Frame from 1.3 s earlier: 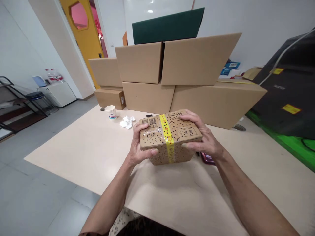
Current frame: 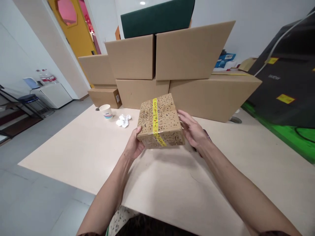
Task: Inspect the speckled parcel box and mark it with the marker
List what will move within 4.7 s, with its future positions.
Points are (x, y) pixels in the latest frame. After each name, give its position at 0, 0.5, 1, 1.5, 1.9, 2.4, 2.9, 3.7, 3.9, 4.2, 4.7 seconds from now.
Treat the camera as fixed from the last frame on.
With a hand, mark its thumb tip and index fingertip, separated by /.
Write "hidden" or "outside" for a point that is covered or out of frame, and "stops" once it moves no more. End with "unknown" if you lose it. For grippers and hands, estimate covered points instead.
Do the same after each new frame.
speckled parcel box with yellow tape: (159, 122) (157, 119) (168, 124) (170, 136) (164, 140) (168, 123) (155, 114) (162, 135) (164, 129) (168, 129) (161, 143)
left hand: (142, 125)/(148, 123) (136, 124)/(150, 124) (149, 140)/(150, 122) (151, 147)/(148, 126) (147, 135)/(141, 118) (152, 133)/(150, 121) (143, 127)/(142, 117) (139, 124)/(153, 127) (144, 130)/(151, 123) (151, 148)/(147, 121) (137, 139)/(136, 118)
right hand: (178, 115)/(176, 111) (175, 144)/(173, 108) (178, 146)/(182, 106) (179, 148)/(175, 106) (179, 126)/(180, 100) (180, 119)/(184, 102) (170, 122)/(168, 114) (168, 157)/(162, 118) (167, 153)/(172, 111) (177, 145)/(182, 99) (172, 143)/(172, 113)

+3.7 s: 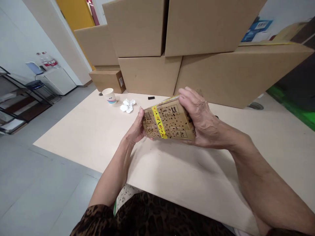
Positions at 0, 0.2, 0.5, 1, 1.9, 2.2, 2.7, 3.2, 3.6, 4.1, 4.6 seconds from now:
speckled parcel box with yellow tape: (168, 119) (171, 113) (177, 112) (167, 128) (169, 122) (170, 103) (156, 101) (160, 109) (164, 113) (164, 117) (171, 116)
left hand: (143, 108)/(158, 112) (149, 114)/(156, 107) (156, 133)/(152, 105) (141, 123)/(140, 101) (147, 113)/(148, 107) (153, 116)/(155, 113) (138, 108)/(145, 107) (139, 109)/(150, 112) (140, 110)/(153, 115) (124, 116)/(134, 95) (153, 140)/(146, 111)
right hand: (174, 142)/(170, 100) (174, 138)/(184, 88) (187, 130)/(197, 74) (181, 127)/(182, 93) (181, 110)/(183, 89) (183, 108)/(187, 90) (170, 128)/(174, 92) (170, 141)/(168, 109) (170, 139)/(160, 117) (171, 137)/(181, 91) (182, 136)/(189, 82)

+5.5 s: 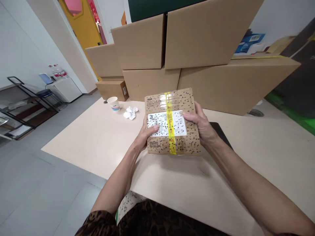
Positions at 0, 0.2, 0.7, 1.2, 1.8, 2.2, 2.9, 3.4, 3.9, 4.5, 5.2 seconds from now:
speckled parcel box with yellow tape: (172, 123) (170, 121) (159, 113) (175, 112) (164, 108) (168, 121) (170, 130) stops
black marker pen: hidden hidden (203, 128) (203, 128) (203, 128) (203, 128) (203, 128) (208, 134) (228, 109) hidden (200, 93)
left hand: (159, 125)/(155, 112) (157, 123)/(153, 112) (146, 117)/(142, 107) (150, 117)/(145, 110) (145, 118)/(134, 105) unknown
right hand: (181, 114)/(185, 99) (179, 114)/(181, 100) (173, 119)/(171, 107) (188, 107)/(179, 106) (185, 110)/(183, 109) (193, 113)/(185, 115) (213, 129)/(208, 127) (203, 131)/(198, 133) (218, 116)/(213, 107) (210, 114)/(213, 106) (182, 114)/(185, 114)

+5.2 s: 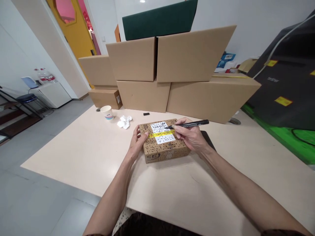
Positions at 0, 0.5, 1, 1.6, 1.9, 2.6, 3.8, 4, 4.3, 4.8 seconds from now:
black marker pen: (190, 125) (179, 126) (183, 123) (179, 124) (183, 124) (182, 125) (181, 126) (182, 126) (212, 130) hidden
right hand: (174, 127)/(177, 125) (164, 131)/(169, 136) (167, 127)/(172, 133) (166, 128)/(169, 134) (170, 129)/(173, 134) (170, 131)/(173, 135) (166, 130)/(170, 135) (166, 129)/(170, 135) (196, 123)/(193, 124) (190, 137)/(184, 130)

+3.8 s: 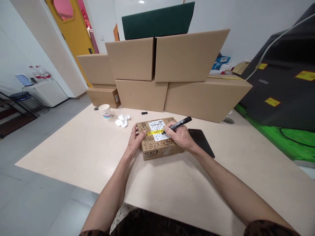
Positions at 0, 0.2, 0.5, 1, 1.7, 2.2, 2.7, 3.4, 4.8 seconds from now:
black marker pen: (178, 124) (179, 124) (207, 128) hidden hidden hidden hidden (186, 129) (186, 129)
black smartphone with red edge: (202, 142) (202, 142) (202, 142) (202, 142) (196, 142) (199, 140) hidden (206, 148) (213, 144)
left hand: (146, 130)/(140, 123) (147, 130)/(140, 123) (147, 129)/(140, 123) (147, 129)/(139, 123) (148, 129)/(140, 123) (138, 128)/(131, 120) (181, 150)/(175, 136) (177, 154)/(168, 137) (177, 158)/(166, 139)
right hand: (163, 128)/(167, 133) (164, 127)/(168, 133) (192, 122)/(190, 123) (187, 135)/(181, 129) (189, 142)/(205, 129) (202, 133)/(204, 136) (185, 136)/(183, 127) (179, 144)/(177, 130) (211, 141)/(215, 140)

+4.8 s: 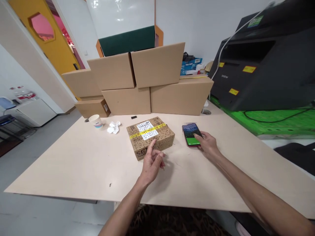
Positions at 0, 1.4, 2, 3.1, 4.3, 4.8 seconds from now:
speckled parcel box with yellow tape: (150, 137) (133, 129) (137, 137) (146, 127) (151, 129) (148, 127)
left hand: (163, 152)/(154, 138) (116, 140)/(107, 129) (121, 143)/(116, 136) (129, 123)/(131, 125) (137, 130)/(136, 126) (129, 126)/(134, 123)
right hand: (193, 133)/(197, 132) (159, 129)/(152, 125) (172, 134)/(169, 130) (170, 117)/(165, 119) (173, 116)/(169, 115) (173, 117)/(171, 117)

